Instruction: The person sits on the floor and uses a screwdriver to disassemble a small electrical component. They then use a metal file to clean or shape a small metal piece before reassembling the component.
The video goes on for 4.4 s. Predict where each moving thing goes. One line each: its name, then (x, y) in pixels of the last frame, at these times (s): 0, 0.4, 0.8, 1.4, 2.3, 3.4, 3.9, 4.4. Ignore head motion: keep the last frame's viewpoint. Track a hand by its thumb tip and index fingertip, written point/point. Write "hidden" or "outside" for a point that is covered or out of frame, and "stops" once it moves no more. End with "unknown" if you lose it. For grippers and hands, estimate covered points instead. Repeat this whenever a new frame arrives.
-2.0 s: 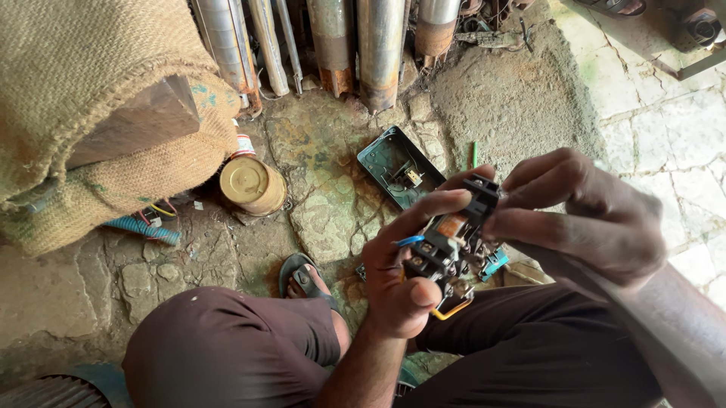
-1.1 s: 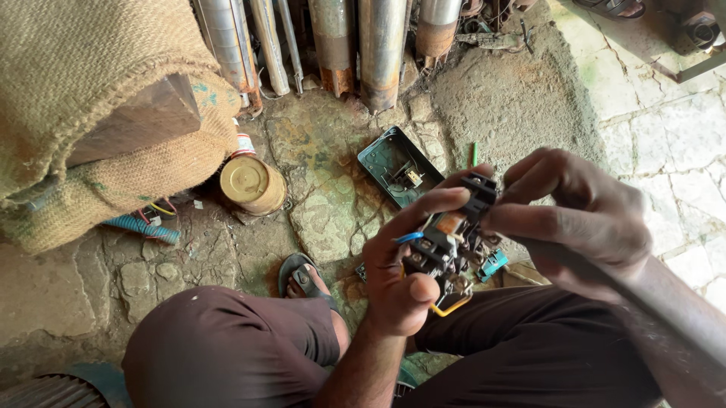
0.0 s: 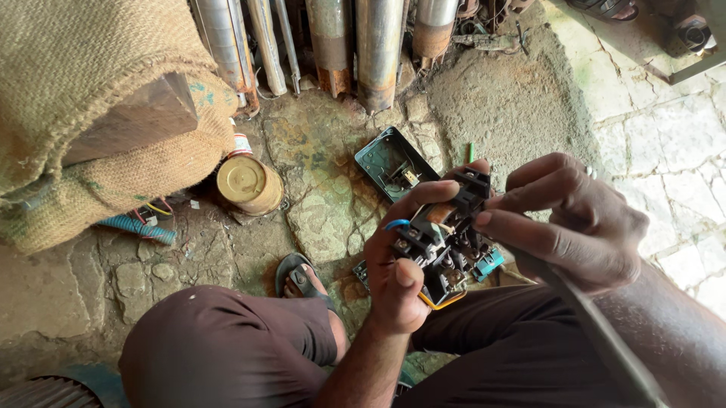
electrical contactor with yellow and blue wires: (447, 238) (437, 226) (436, 222) (405, 253) (446, 251) (435, 245) (441, 226) (446, 226)
flat metal file: (584, 312) (622, 218) (620, 210) (485, 165) (491, 184) (492, 172) (488, 212) (521, 208)
left hand: (408, 272)/(451, 192) (364, 205)/(435, 180) (359, 200)/(430, 179) (328, 235)/(427, 176) (406, 254)/(453, 204) (391, 230)/(445, 184) (400, 190)/(455, 172) (409, 206)/(458, 172)
right hand: (490, 242)/(490, 224) (528, 176)/(531, 185) (523, 177)/(529, 186) (488, 164)/(495, 152) (501, 172)/(509, 166) (496, 176)/(494, 165) (472, 215)/(468, 202) (456, 230)/(451, 218)

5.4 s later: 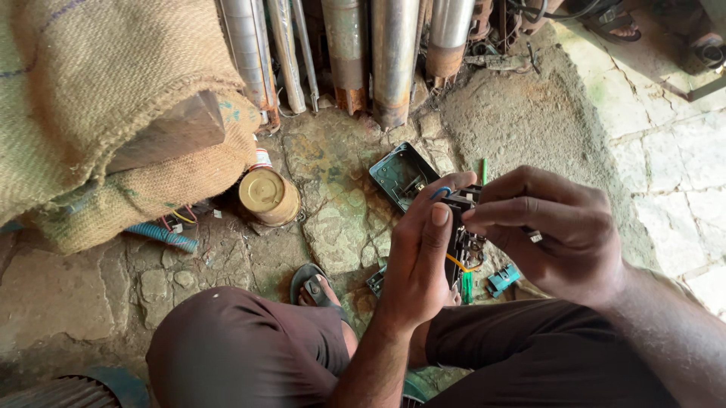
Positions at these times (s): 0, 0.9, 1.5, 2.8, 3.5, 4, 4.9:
flat metal file: (520, 230) (527, 233) (525, 237) (563, 226) (563, 228) (564, 230) (553, 235)
left hand: (437, 209)/(467, 179) (441, 213)/(474, 184) (428, 220)/(477, 189) (438, 228)/(484, 201) (439, 229)/(482, 202) (429, 238)/(478, 204) (442, 238)/(482, 203)
right hand: (480, 228)/(476, 221) (475, 242)/(474, 229) (484, 252)/(477, 236) (481, 260)/(484, 255) (475, 270)/(481, 251) (501, 280)/(504, 264) (477, 274)/(480, 265)

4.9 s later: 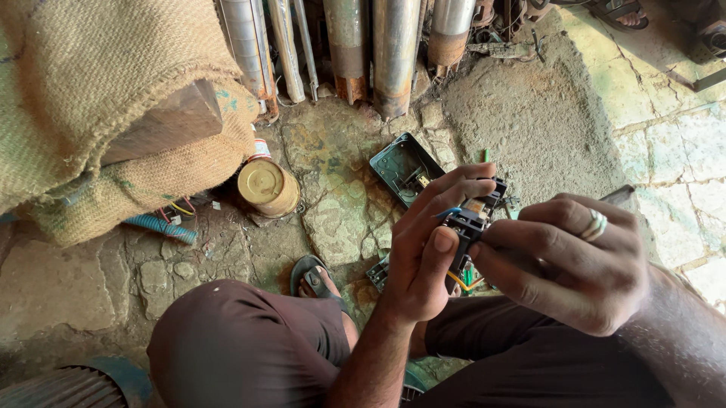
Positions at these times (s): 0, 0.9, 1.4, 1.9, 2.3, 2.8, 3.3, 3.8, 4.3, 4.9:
electrical contactor with yellow and blue wires: (470, 233) (475, 230) (474, 234) (483, 241) (474, 236) (374, 188) (392, 204) (395, 196) (338, 209) (338, 209)
flat metal file: (556, 224) (563, 223) (559, 218) (544, 210) (547, 211) (489, 238) (492, 231) (493, 236) (489, 238) (522, 198)
black ribbed plastic contactor cover: (379, 273) (379, 273) (379, 273) (379, 273) (379, 273) (379, 273) (379, 273) (379, 273) (453, 240) (504, 228)
left hand: (442, 229)/(483, 192) (450, 227)/(490, 196) (429, 201)/(482, 185) (439, 200)/(495, 189) (430, 208)/(486, 190) (358, 170)/(356, 158) (371, 207)/(371, 208) (365, 210)/(360, 212) (411, 253)/(380, 239) (422, 233)/(396, 197)
right hand: (477, 265)/(480, 256) (475, 267)/(478, 254) (511, 250)/(508, 237) (505, 223)/(492, 224) (504, 206)/(503, 215) (515, 232)/(510, 230) (509, 232)/(503, 222) (515, 242)/(508, 230) (508, 248)/(497, 231) (503, 207)/(510, 202)

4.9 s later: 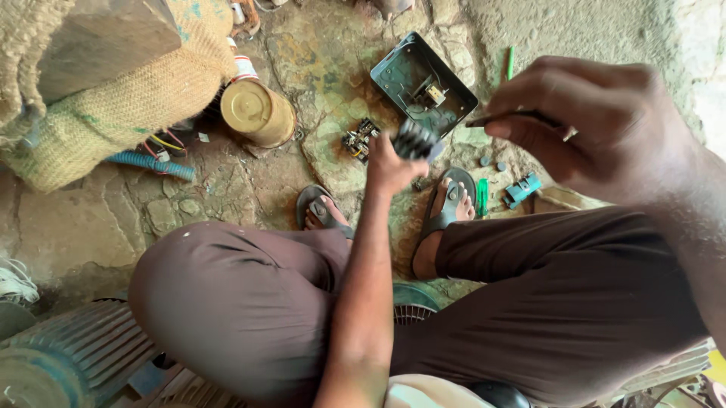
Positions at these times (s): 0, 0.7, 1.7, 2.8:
flat metal file: (516, 117) (488, 107) (435, 180) (442, 154)
black ribbed plastic contactor cover: (416, 141) (358, 97) (382, 96) (381, 142)
left hand: (420, 169)/(392, 131) (352, 153)/(368, 42) (333, 150)/(361, 27) (317, 137)/(368, 63)
right hand: (493, 129)/(503, 123) (485, 130)/(492, 87) (454, 195)/(425, 175) (445, 172)/(423, 119)

